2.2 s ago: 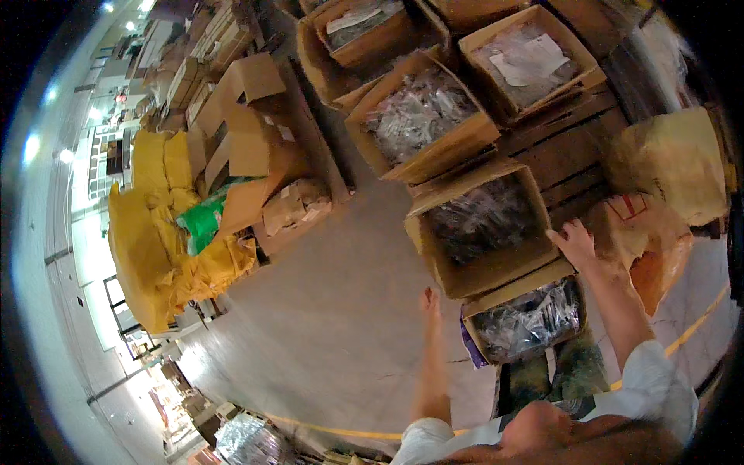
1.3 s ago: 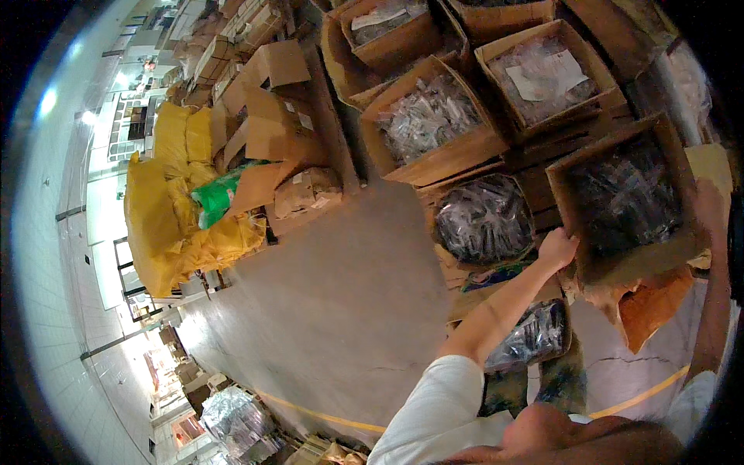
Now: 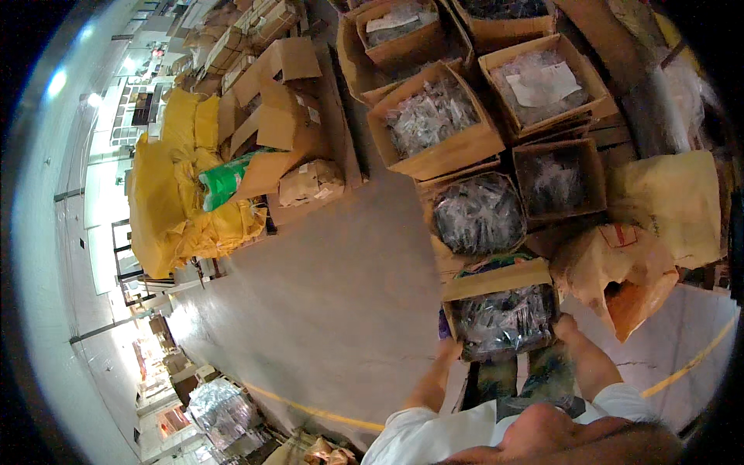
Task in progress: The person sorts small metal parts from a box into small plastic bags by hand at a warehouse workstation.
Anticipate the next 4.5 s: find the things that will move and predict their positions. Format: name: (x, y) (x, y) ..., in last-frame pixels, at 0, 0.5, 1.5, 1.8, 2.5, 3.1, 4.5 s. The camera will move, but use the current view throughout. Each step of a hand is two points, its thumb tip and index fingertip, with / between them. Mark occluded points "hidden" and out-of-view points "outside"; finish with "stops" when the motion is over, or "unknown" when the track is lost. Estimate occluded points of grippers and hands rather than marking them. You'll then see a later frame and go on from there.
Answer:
small flapless cardboard box: (502, 310) (549, 276) (572, 162) (566, 165) (617, 262) (635, 383) hidden
heap of bagged black parts: (503, 321) (546, 265) hidden hidden (554, 170) (554, 170) hidden
left hand: (461, 336)/(453, 342) (475, 286)/(475, 288) (520, 198)/(513, 205) (537, 190)/(516, 181) (543, 279)/(549, 278) (560, 373)/(562, 336) unknown
right hand: (552, 323)/(561, 315) (605, 283)/(607, 282) (573, 182)/(574, 148) (620, 158)/(616, 158) (673, 233)/(659, 227) (673, 377)/(666, 363) (646, 410)/(645, 411)

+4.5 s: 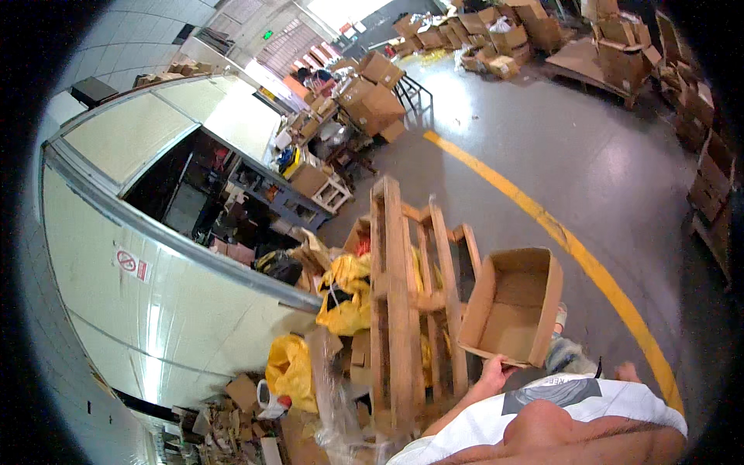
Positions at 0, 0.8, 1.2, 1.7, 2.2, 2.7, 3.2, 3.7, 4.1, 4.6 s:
small flapless cardboard box: (511, 307) (464, 176) (432, 148) (393, 135) (371, 114) (360, 111) (333, 113) (350, 87) (356, 85) (343, 85)
left hand: (507, 355)/(512, 353) (465, 203)/(469, 203) (436, 168)/(439, 168) (402, 143)/(403, 144) (377, 122)/(378, 122) (356, 120)/(359, 123) (335, 120)/(335, 123) (327, 117)/(327, 119) (323, 118)/(324, 119) (317, 117)/(318, 118)
right hand: (618, 368)/(620, 366) (512, 178)/(515, 181) (520, 182)/(524, 185) (449, 125)/(451, 126) (381, 112)/(386, 106) (374, 106)/(372, 101) (347, 104)/(342, 101) (356, 77)/(355, 75) (362, 73)/(360, 71) (346, 75)/(346, 73)

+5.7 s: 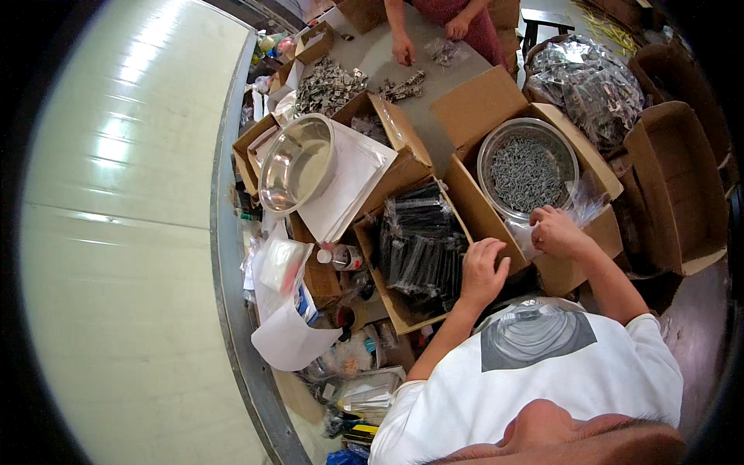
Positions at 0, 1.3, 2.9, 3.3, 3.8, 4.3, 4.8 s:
small clear plastic bag: (532, 236) (543, 211) (455, 317) (413, 365) (408, 369) (406, 366) (411, 351)
left hand: (504, 260)/(499, 245) (532, 231)/(537, 230) (473, 322)/(444, 298) (416, 362)/(388, 350) (411, 365)/(385, 355) (411, 363)/(386, 351) (417, 348)/(393, 329)
right hand: (539, 248)/(539, 241) (566, 184)/(566, 184) (458, 312)/(452, 306) (429, 300)/(427, 297) (428, 295)/(422, 290) (427, 297)/(420, 294) (441, 257)/(426, 246)

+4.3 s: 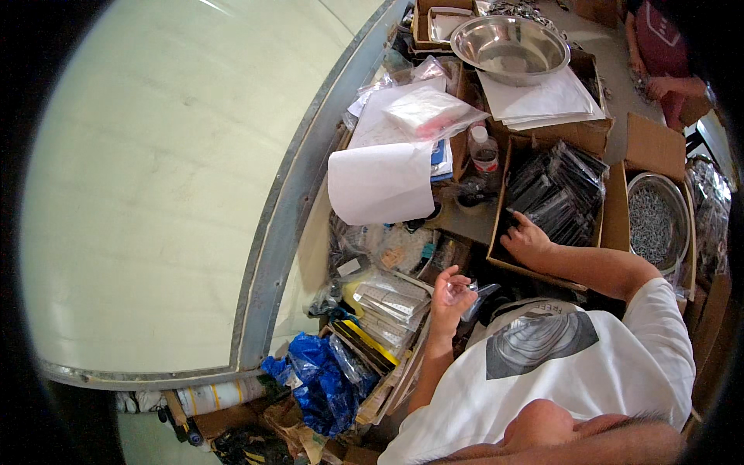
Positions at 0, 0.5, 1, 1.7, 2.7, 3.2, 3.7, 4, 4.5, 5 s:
small clear plastic bag: (467, 295) (488, 283) (526, 264) (588, 303) (592, 293) (593, 293) (592, 289) (595, 275) (612, 284) (616, 290)
bundle of black strips: hidden (558, 208) (567, 218) (605, 289) (608, 274) (609, 278) (607, 274) (608, 262) (613, 268) (627, 285)
handful of small screws: hidden hidden hidden hidden (658, 232) (664, 232) (663, 230) (663, 231) (656, 253) hidden
left hand: (476, 295)/(458, 267) (499, 285)/(485, 251) (542, 286)/(535, 236) (602, 305)/(617, 284) (614, 316)/(626, 271) (616, 321)/(626, 277) (616, 316)/(625, 263) (622, 303)/(628, 242) (626, 292)/(630, 257) (634, 300)/(647, 245)
right hand: (517, 247)/(512, 241) (559, 225)/(555, 205) (570, 226)/(568, 215) (618, 259)/(628, 252) (672, 223)/(659, 216) (672, 228)/(664, 211) (669, 231)/(662, 211) (672, 224)/(662, 213) (667, 250)/(646, 250) (650, 300)/(648, 272)

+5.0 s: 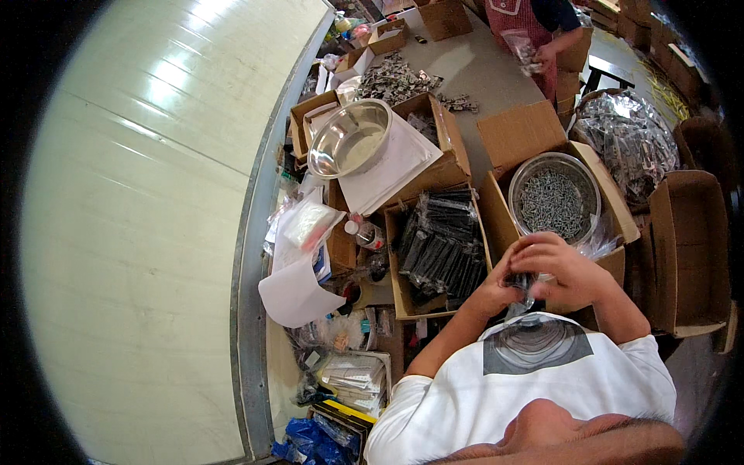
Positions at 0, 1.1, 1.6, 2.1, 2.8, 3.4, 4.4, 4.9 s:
small clear plastic bag: (522, 291) (537, 282) (638, 260) (687, 293) stops
small clear plastic bag: hidden hidden hidden (563, 257) (483, 267) (453, 279) (435, 341) (423, 351)
bundle of black strips: (520, 285) hidden (637, 259) (688, 292) stops
left hand: (526, 297)/(527, 238) (535, 274)/(531, 276) (550, 251)/(548, 244) (537, 249)/(534, 245) (460, 266)/(460, 268) (463, 291)/(459, 286) (451, 346)/(424, 324) (438, 353)/(412, 333)
right hand: (531, 292)/(520, 269) (543, 286)/(544, 277) (664, 267)/(669, 266) (581, 259)/(585, 245) (509, 302)/(509, 298) (486, 297)/(481, 285) (432, 294)/(430, 290) (432, 302)/(431, 297)

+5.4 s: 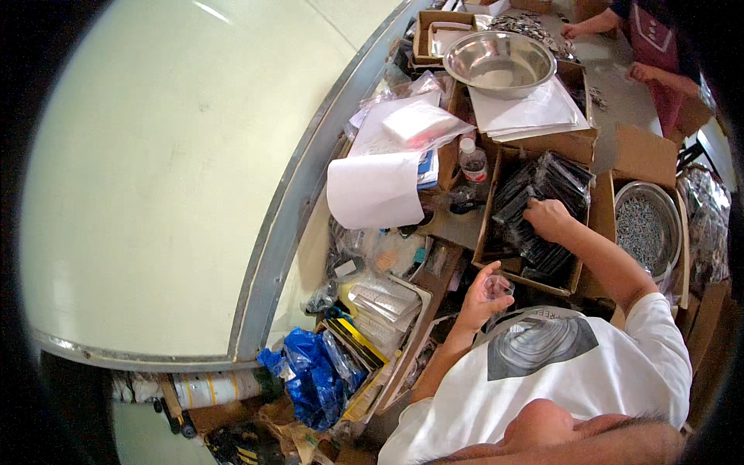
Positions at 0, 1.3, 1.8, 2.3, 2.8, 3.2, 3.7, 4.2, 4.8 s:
small clear plastic bag: (498, 288) (588, 302) (580, 321) (577, 303) (576, 300) (576, 298) (577, 300) (579, 298) (590, 292)
bundle of black strips: (529, 207) (591, 296) (585, 311) (583, 295) (581, 289) (582, 288) (583, 289) (584, 289) (595, 283)
left hand: (511, 300)/(499, 263) (592, 318)/(606, 276) (572, 341)/(595, 297) (579, 319)/(592, 283) (582, 304)/(592, 269) (581, 304)/(591, 268) (582, 306)/(593, 269) (584, 306)/(594, 269) (598, 302)/(606, 264)
right hand: (536, 226)/(532, 215) (636, 246)/(638, 230) (667, 234)/(660, 216) (659, 246)/(658, 217) (663, 234)/(657, 215) (668, 227)/(660, 211) (660, 238)/(652, 223) (670, 236)/(661, 219) (664, 234)/(662, 204)

